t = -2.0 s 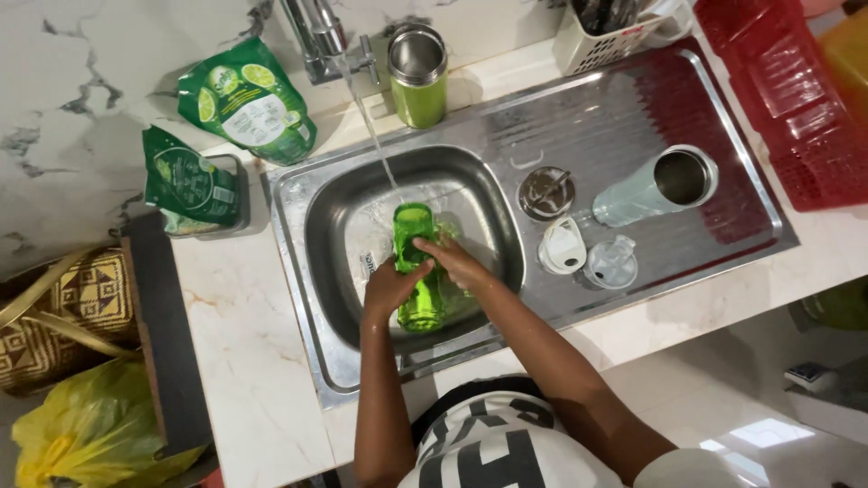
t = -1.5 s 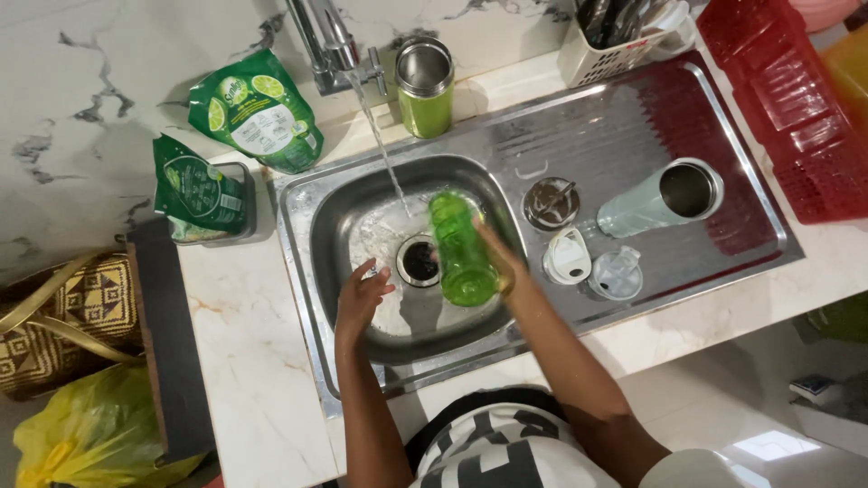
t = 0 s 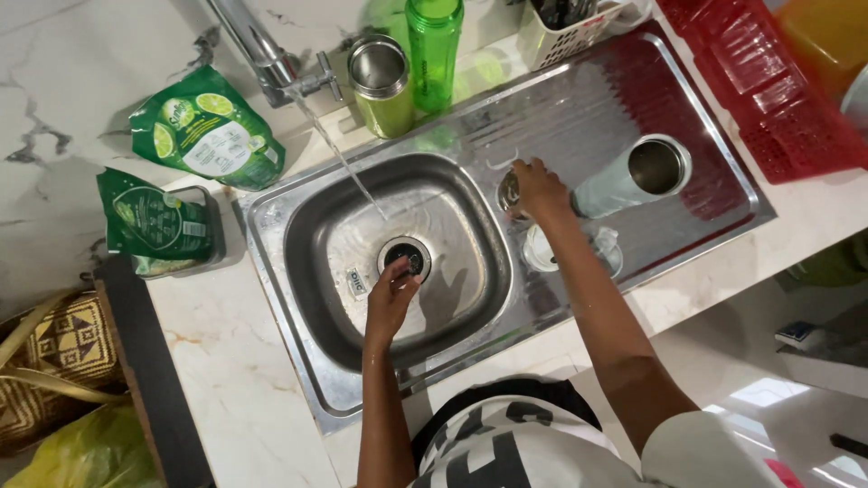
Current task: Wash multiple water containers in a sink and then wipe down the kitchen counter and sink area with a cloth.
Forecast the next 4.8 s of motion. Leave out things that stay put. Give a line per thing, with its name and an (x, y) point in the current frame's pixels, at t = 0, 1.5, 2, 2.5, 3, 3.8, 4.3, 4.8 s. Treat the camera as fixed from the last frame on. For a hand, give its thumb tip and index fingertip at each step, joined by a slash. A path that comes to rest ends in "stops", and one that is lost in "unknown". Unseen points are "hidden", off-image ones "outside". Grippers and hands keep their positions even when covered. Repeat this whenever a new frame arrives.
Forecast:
round brown lid: (517, 194) (359, 221) (373, 234) (349, 221) (361, 220) (332, 208) (340, 216) (358, 230)
left hand: (421, 278)/(407, 259) (329, 198)/(343, 198) (332, 206)/(339, 200) (320, 199)/(353, 199) (343, 197)/(361, 199) (289, 197)/(317, 172) (286, 201)/(327, 188) (327, 197)/(345, 192)
right hand: (518, 210)/(515, 168) (346, 194)/(343, 183) (333, 210)/(354, 198) (331, 192)/(323, 184) (341, 203)/(322, 205) (344, 189)/(319, 190) (350, 190)/(338, 195) (337, 195)/(313, 188)

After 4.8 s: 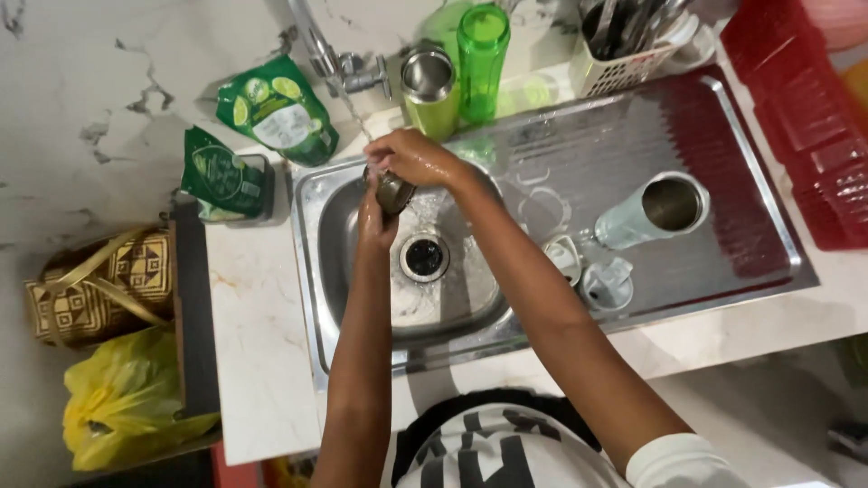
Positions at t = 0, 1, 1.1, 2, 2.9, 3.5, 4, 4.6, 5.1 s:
round brown lid: (393, 192) (401, 178) (395, 181) (381, 173) (386, 182) (390, 185) (384, 179) (387, 179) (397, 177)
left hand: (376, 166)/(393, 166) (372, 157)/(400, 161) (357, 157)/(399, 163) (357, 180)/(344, 157) (330, 170)/(374, 161) (343, 165)/(391, 167) (335, 171)/(387, 173) (359, 181)/(360, 165) (366, 180)/(358, 155)
right hand: (383, 163)/(364, 154) (392, 155)/(379, 144) (392, 157)/(379, 148) (390, 156)/(381, 137) (384, 197)/(374, 153) (388, 183)/(377, 148) (380, 177)/(369, 157) (386, 159)/(379, 141) (394, 153)/(396, 117)

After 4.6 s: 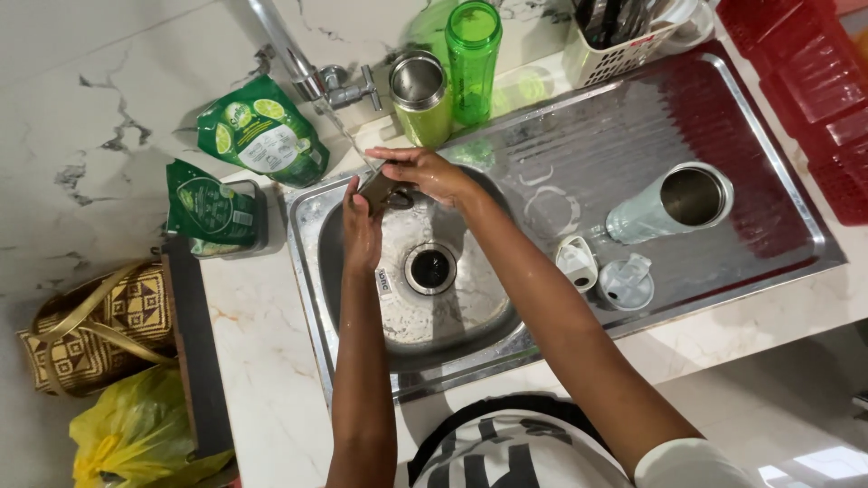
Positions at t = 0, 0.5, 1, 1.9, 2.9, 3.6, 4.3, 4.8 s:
round brown lid: (382, 190) (393, 186) (379, 183) (376, 194) (380, 198) (373, 182) (381, 143) (373, 77)
left hand: (354, 195)/(354, 177) (362, 193)/(351, 167) (350, 184)/(341, 164) (375, 203)/(345, 174) (339, 194)/(359, 184) (336, 189)/(353, 174) (358, 220)/(369, 208) (361, 242)/(381, 228)
right hand: (380, 170)/(371, 151) (388, 162)/(387, 124) (386, 172)/(366, 149) (392, 175)/(377, 164) (371, 183)/(371, 165) (370, 225)/(370, 142) (403, 183)/(398, 115) (384, 75)/(375, 43)

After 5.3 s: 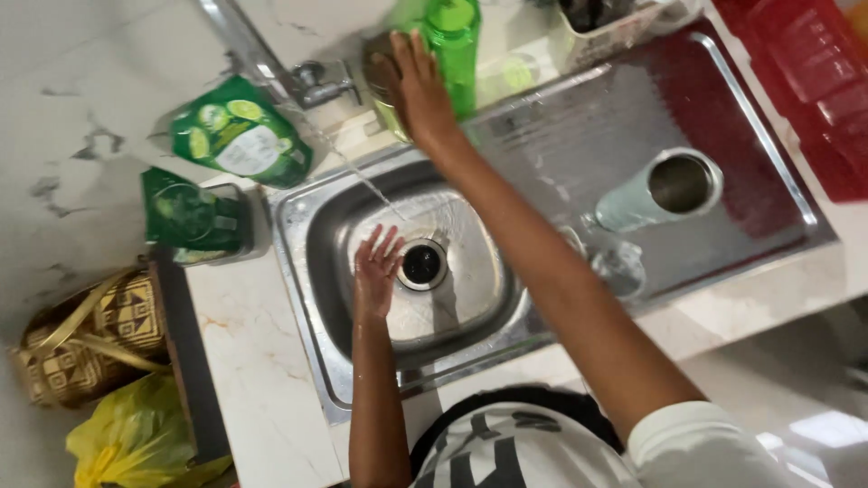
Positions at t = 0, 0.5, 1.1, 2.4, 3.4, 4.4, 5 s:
round brown lid: (387, 62) (421, 62) stops
white flip-top bottle lid: (572, 244) (572, 244) (446, 235) (396, 191) (372, 177) (400, 179) (403, 187)
left hand: (363, 245)/(381, 227) (424, 253)/(427, 241) (391, 209)/(412, 200) (359, 174)/(381, 163) (319, 175)/(338, 162) (349, 173)/(375, 163) (376, 193)/(378, 180)
right hand: (376, 68)/(394, 34) (534, 268)/(544, 215) (428, 254)/(428, 175) (398, 158)/(376, 162) (414, 157)/(383, 145) (412, 168)/(387, 168) (410, 176)/(383, 180)

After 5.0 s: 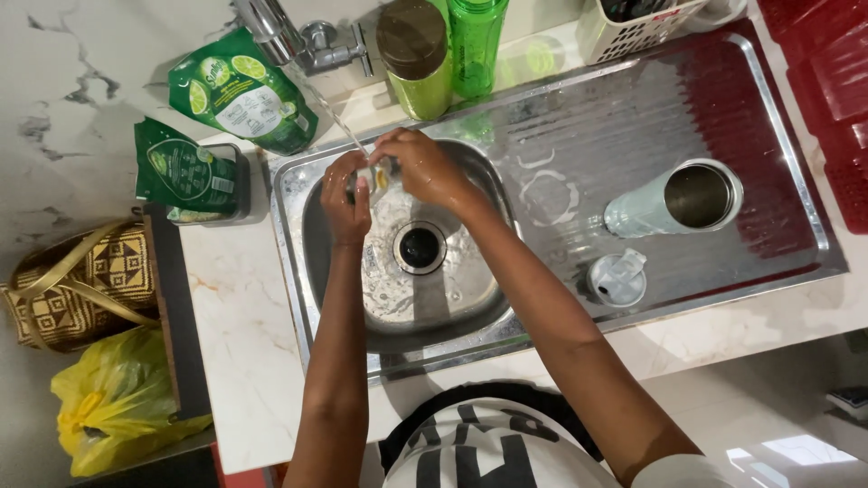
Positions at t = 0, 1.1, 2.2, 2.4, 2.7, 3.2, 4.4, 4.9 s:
white flip-top bottle lid: (372, 178) (350, 171) (357, 165) (356, 170) (358, 173) (362, 165) stops
left hand: (363, 176)/(368, 161) (361, 163)/(347, 149) (331, 158)/(362, 157) (324, 154)/(368, 159) (328, 162)/(354, 159) (335, 145)/(369, 144) (326, 157)/(361, 159) (332, 156)/(373, 157)
right hand: (400, 160)/(372, 162) (368, 156)/(361, 157) (362, 144)/(340, 148) (361, 150)/(344, 155) (362, 158)/(342, 161) (367, 155)/(349, 157) (363, 150)/(347, 147) (369, 151)/(350, 156)

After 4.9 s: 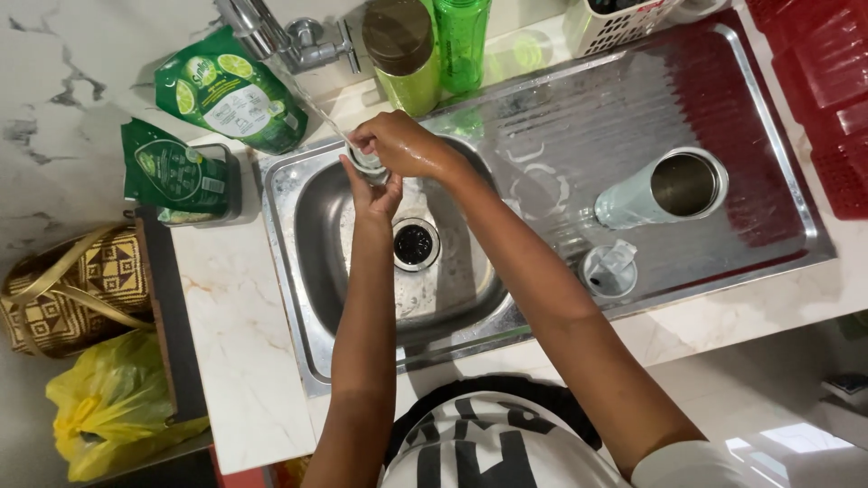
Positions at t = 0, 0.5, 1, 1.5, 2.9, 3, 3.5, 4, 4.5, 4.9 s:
white flip-top bottle lid: (368, 160) (375, 160) (361, 150) (362, 166) (380, 161) (382, 167) (382, 149) outside outside outside
left hand: (335, 153)/(375, 154) (340, 149)/(375, 147) (340, 157)/(353, 153) (325, 161)/(356, 160) (341, 165)/(382, 172) (345, 162)/(386, 162) (345, 190)/(368, 178) (365, 249)/(384, 231) (364, 255)/(383, 237) (368, 255)/(385, 238)
right hand: (373, 146)/(354, 151) (374, 144)/(358, 150) (382, 133)/(361, 132) (363, 150)/(341, 148) (385, 186)/(386, 157) (391, 199)/(393, 170) (387, 145)/(407, 137) (425, 42)/outside outside outside

